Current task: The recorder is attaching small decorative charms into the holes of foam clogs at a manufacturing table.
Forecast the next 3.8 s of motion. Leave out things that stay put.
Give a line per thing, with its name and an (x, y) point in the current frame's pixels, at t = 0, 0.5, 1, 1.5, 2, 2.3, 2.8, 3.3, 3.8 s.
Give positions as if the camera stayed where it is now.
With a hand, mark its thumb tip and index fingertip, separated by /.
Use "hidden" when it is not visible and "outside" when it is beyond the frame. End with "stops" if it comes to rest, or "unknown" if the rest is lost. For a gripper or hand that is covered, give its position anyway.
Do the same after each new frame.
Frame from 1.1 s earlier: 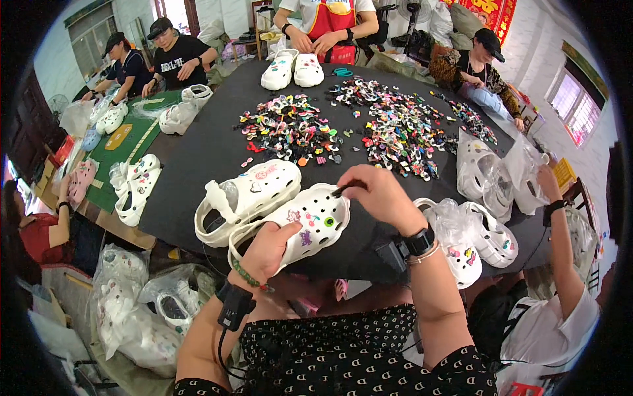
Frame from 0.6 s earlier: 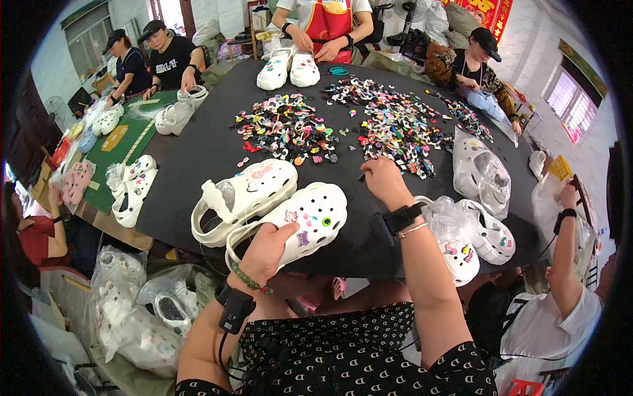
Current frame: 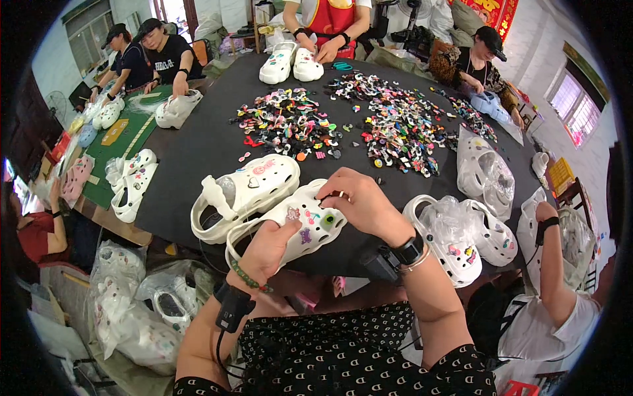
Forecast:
small dark decorative charm: (330, 195) hidden hidden hidden (329, 199) (325, 208) (327, 214) (325, 212) (319, 205)
left hand: (300, 221)/(308, 213) (302, 232)/(308, 225) (309, 241)/(310, 225) (311, 245)/(312, 227) (303, 239)/(309, 214) (302, 236)/(309, 215) (306, 247)/(310, 223) (311, 223)/(309, 209) (307, 218)/(307, 212)
right hand: (328, 201)/(324, 196) (323, 205)/(325, 200) (326, 214)/(311, 180) (330, 211)/(312, 183) (334, 202)/(333, 194) (331, 210)/(330, 203) (330, 221)/(315, 182) (329, 215)/(321, 182) (325, 205)/(321, 198)

